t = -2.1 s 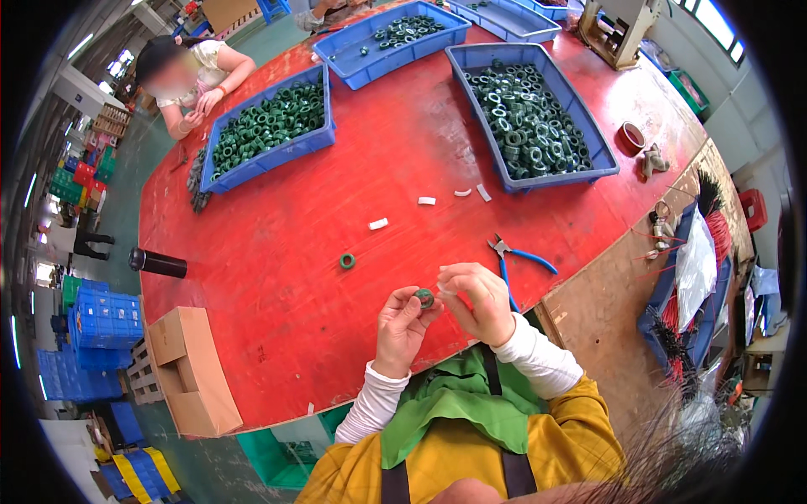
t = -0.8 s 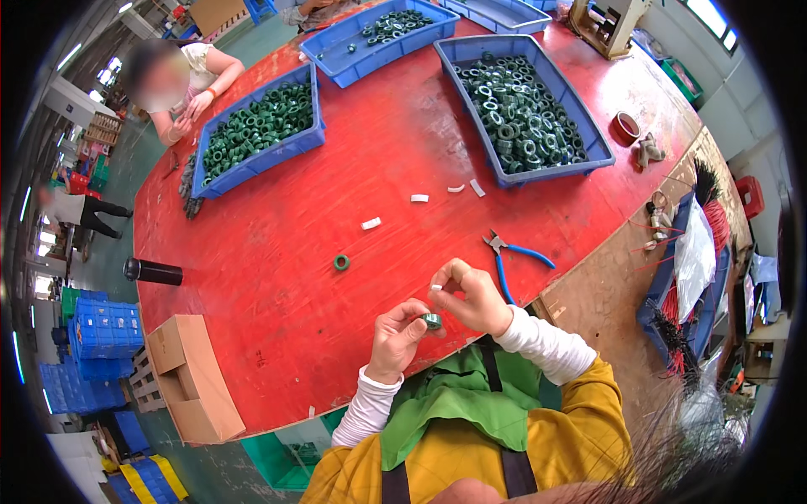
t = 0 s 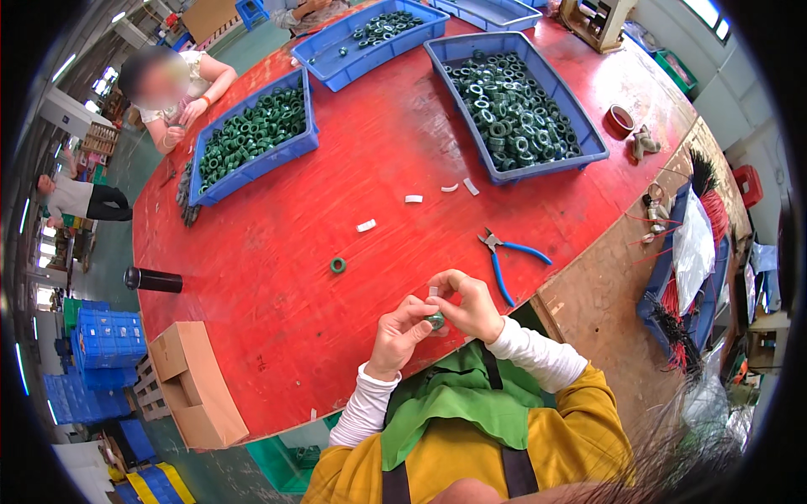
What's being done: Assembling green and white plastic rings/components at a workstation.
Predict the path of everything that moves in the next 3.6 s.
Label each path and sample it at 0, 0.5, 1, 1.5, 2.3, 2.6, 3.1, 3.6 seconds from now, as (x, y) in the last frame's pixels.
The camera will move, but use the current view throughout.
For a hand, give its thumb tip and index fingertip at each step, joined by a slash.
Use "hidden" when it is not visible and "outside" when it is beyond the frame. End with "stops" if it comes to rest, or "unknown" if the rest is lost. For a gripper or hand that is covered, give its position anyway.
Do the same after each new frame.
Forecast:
green plastic ring: (435, 321) (427, 312) (425, 308) (426, 305) (429, 302) (433, 312) (428, 304) (428, 299)
white plastic strip: (434, 294) (431, 304) (429, 314) (433, 311) (440, 304) (441, 299) (439, 294) (443, 299)
left hand: (431, 324)/(439, 309) (422, 316)/(430, 299) (417, 311)/(424, 295) (418, 311)/(424, 299) (419, 305)/(421, 296) (423, 313)/(428, 302) (413, 304)/(409, 292) (425, 305)/(434, 298)
right hand: (434, 300)/(436, 283) (440, 309)/(429, 302) (440, 309)/(440, 294) (446, 325)/(432, 315) (454, 304)/(458, 297) (457, 273)/(458, 273) (457, 266)/(452, 271) (455, 295)/(456, 289)

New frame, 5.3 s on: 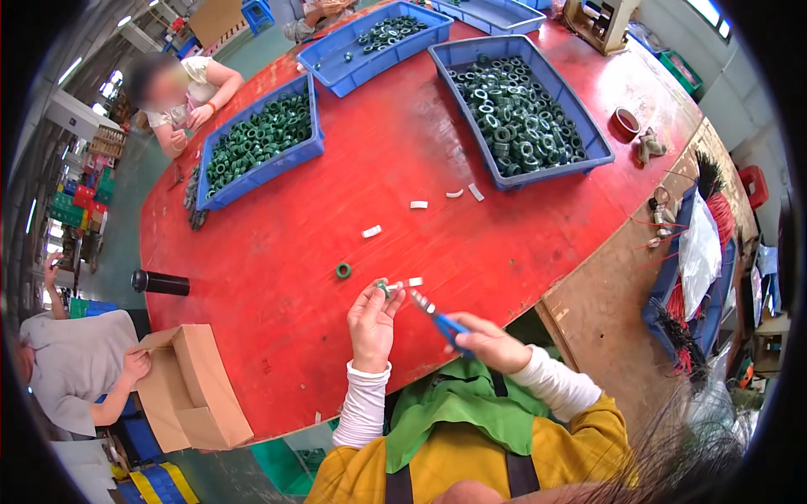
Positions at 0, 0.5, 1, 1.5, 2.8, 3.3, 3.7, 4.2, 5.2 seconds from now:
green plastic ring: (383, 287) (392, 289) (393, 288) (393, 282) (423, 297) (428, 300) (421, 299) (417, 312) hidden
white plastic strip: (411, 282) (412, 285) (403, 286) (465, 229) (502, 220) stops
blue-handled cutting pliers: (439, 320) (426, 322) (428, 314) (484, 262) (506, 254) stops
left hand: (379, 291)/(386, 282) (386, 291)/(393, 283) (390, 289)/(395, 282) (383, 283)/(394, 281) (428, 306)/(426, 298) (436, 305)/(423, 290) (426, 304)/(419, 290) (400, 300)/(430, 307) (442, 296)/(444, 300)
right hand: (464, 330)/(450, 316) (444, 335)/(426, 326) (440, 324)/(428, 321) (481, 274)/(491, 258) (437, 300)/(439, 293) (448, 295)/(438, 299) (433, 310)/(426, 303) (425, 326)/(431, 315) (516, 141)/(517, 130)

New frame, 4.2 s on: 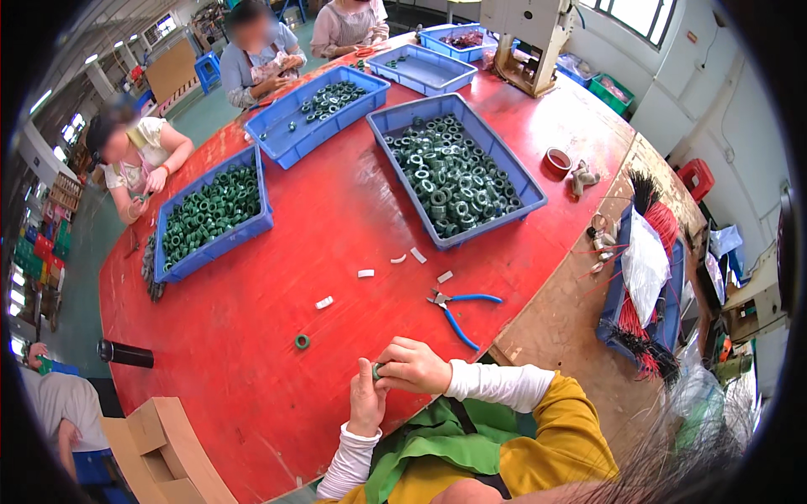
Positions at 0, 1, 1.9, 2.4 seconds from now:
left hand: (358, 363)/(388, 366) (397, 354)/(400, 358) stops
right hand: (385, 384)/(389, 374) (452, 199)/(452, 189) (449, 212)/(443, 197) (447, 212)/(442, 197)

